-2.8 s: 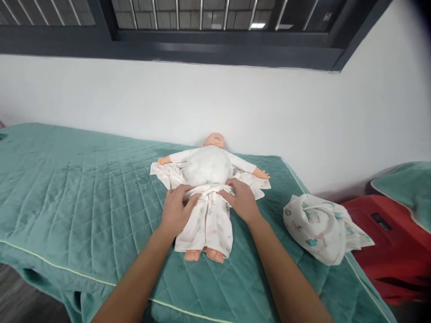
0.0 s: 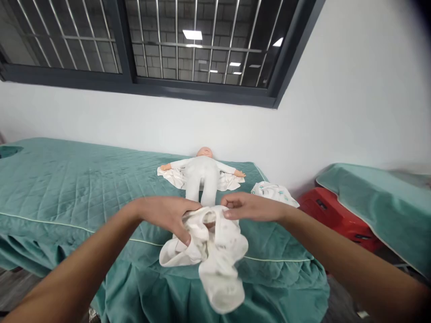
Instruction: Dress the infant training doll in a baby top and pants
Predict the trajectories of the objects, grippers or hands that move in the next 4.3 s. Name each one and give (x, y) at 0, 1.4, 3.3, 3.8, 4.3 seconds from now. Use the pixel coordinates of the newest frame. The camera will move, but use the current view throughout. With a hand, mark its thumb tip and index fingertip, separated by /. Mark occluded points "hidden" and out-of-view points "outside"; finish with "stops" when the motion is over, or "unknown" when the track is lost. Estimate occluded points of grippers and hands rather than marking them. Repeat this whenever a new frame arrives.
infant training doll: (203, 170) hidden (194, 163) (147, 160) (132, 160)
white baby pants with pastel print: (212, 247) (221, 185) (182, 207) stops
left hand: (193, 238)/(204, 221) (229, 70)/(201, 91) (180, 151)/(185, 160) unknown
right hand: (224, 215)/(224, 216) (332, 48)/(269, 114) (192, 140)/(197, 145) (147, 140)/(152, 142) (171, 152)/(177, 156)

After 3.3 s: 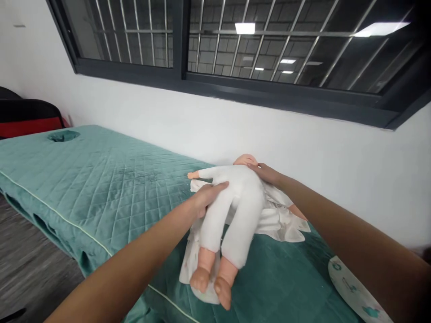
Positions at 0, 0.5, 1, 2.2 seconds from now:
infant training doll: (239, 191) (179, 169) (165, 168) (165, 168)
white baby pants with pastel print: (192, 260) (192, 260) (192, 260) outside
cream-white baby top: (276, 217) (276, 217) (276, 217) (295, 283)
right hand: (246, 163)/(247, 168) (185, 149)/(190, 150) (209, 166)/(214, 170) outside/(320, 270)

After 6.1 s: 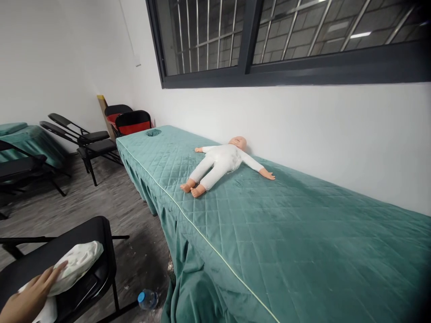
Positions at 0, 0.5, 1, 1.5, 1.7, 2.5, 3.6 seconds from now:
white baby top with teal print: outside outside outside (397, 291) (313, 246) (303, 258) (294, 252)
white baby pants with teal print: hidden hidden outside outside (351, 246) (365, 255) outside

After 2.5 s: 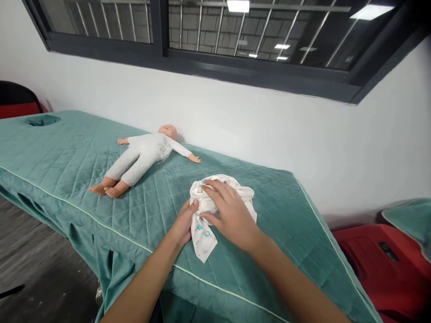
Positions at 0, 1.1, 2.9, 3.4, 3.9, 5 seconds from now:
white baby top with teal print: (210, 215) (207, 213) (208, 213) (207, 214) (207, 212) (248, 196)
white baby pants with teal print: (226, 197) (299, 214) (314, 248) (310, 247) (316, 248) (329, 255)
left hand: (198, 199)/(204, 192) (186, 189)/(202, 187) (189, 195)/(198, 190) (189, 195)/(199, 190) (191, 191)/(198, 191) (205, 161)/(200, 156)
right hand: (206, 209)/(202, 188) (294, 198)/(302, 185) (318, 239)/(314, 227) (311, 235)/(317, 228) (321, 238)/(329, 229) (311, 180)/(303, 182)

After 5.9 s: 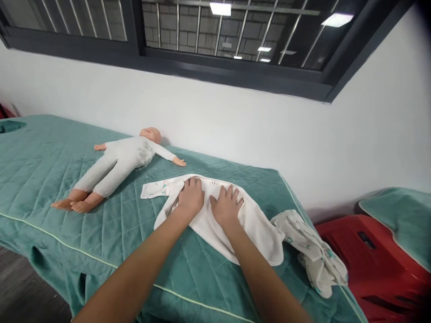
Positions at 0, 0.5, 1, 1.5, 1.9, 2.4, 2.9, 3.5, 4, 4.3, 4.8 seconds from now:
white baby top with teal print: (215, 215) (219, 199) (219, 195) (220, 194) (219, 197) (216, 196) (216, 194) (216, 198) (216, 200) (219, 200) (220, 201)
left hand: (203, 190)/(200, 181) (213, 179)/(211, 170) (214, 176)/(211, 164) (211, 172)/(208, 163) (210, 176)/(205, 170) (214, 183)/(210, 179) (204, 207)/(200, 211) (204, 208)/(200, 215) (172, 179)/(171, 170) (166, 170)/(168, 167) (165, 172)/(170, 166)
right hand: (214, 196)/(224, 187) (225, 184)/(233, 175) (226, 182)/(233, 173) (231, 182)/(236, 171) (230, 182)/(234, 176) (221, 185)/(217, 179) (220, 208)/(220, 202) (228, 214)/(232, 222) (202, 179)/(204, 176) (200, 174)/(201, 169) (199, 175)/(198, 170)

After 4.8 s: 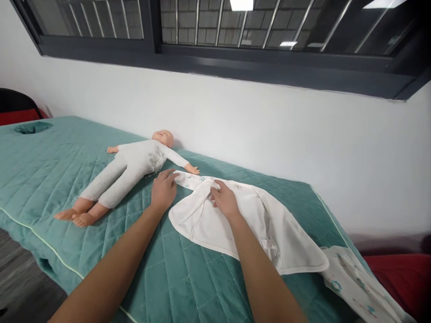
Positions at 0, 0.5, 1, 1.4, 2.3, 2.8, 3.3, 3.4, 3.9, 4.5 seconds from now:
left hand: (174, 182)/(181, 175) (191, 196)/(190, 194) (207, 224)/(208, 223) (208, 233)/(212, 227) (177, 208)/(174, 205) (200, 219)/(198, 216) (199, 221)/(200, 223) (201, 223)/(202, 226) (255, 214)/(256, 214) (260, 200)/(262, 204)
right hand: (213, 188)/(212, 181) (217, 187)/(213, 177) (218, 190)/(211, 183) (234, 191)/(227, 184) (229, 181)/(226, 176) (217, 194)/(213, 186) (214, 197)/(217, 187) (229, 197)/(230, 188) (282, 209)/(284, 217) (279, 221)/(286, 220)

